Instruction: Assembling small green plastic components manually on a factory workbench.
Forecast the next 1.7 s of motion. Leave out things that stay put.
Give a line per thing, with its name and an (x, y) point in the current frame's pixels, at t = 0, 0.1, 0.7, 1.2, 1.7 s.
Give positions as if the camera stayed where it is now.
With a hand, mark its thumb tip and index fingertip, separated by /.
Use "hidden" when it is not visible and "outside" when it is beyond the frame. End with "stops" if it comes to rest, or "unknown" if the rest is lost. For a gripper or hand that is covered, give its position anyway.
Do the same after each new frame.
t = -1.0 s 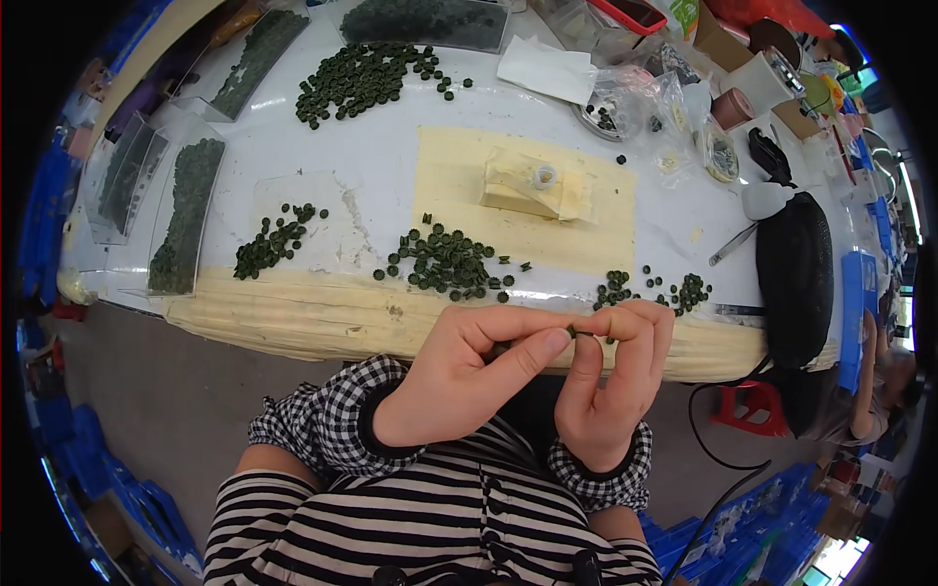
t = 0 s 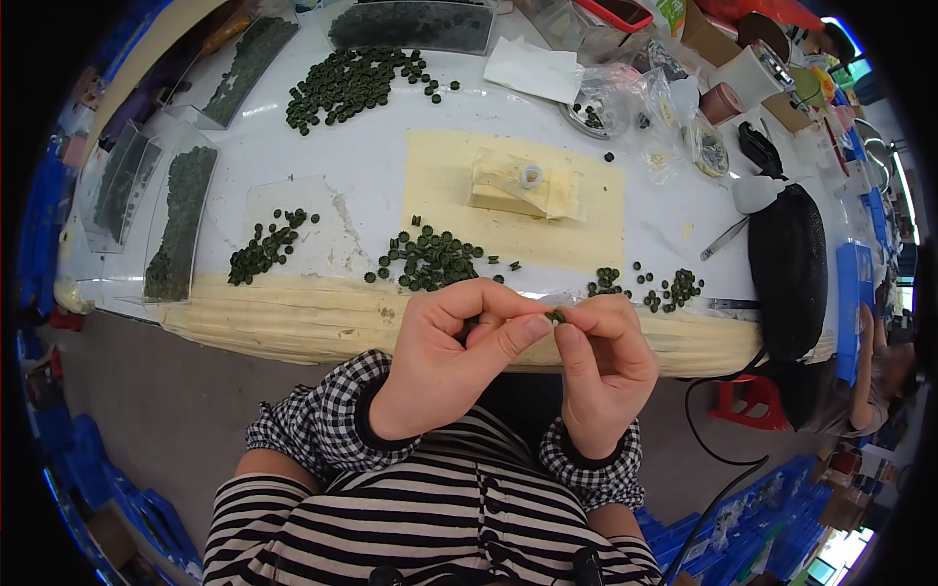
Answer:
right hand: (552, 334)/(564, 313) (552, 334)/(563, 313) (539, 347)/(549, 324) stops

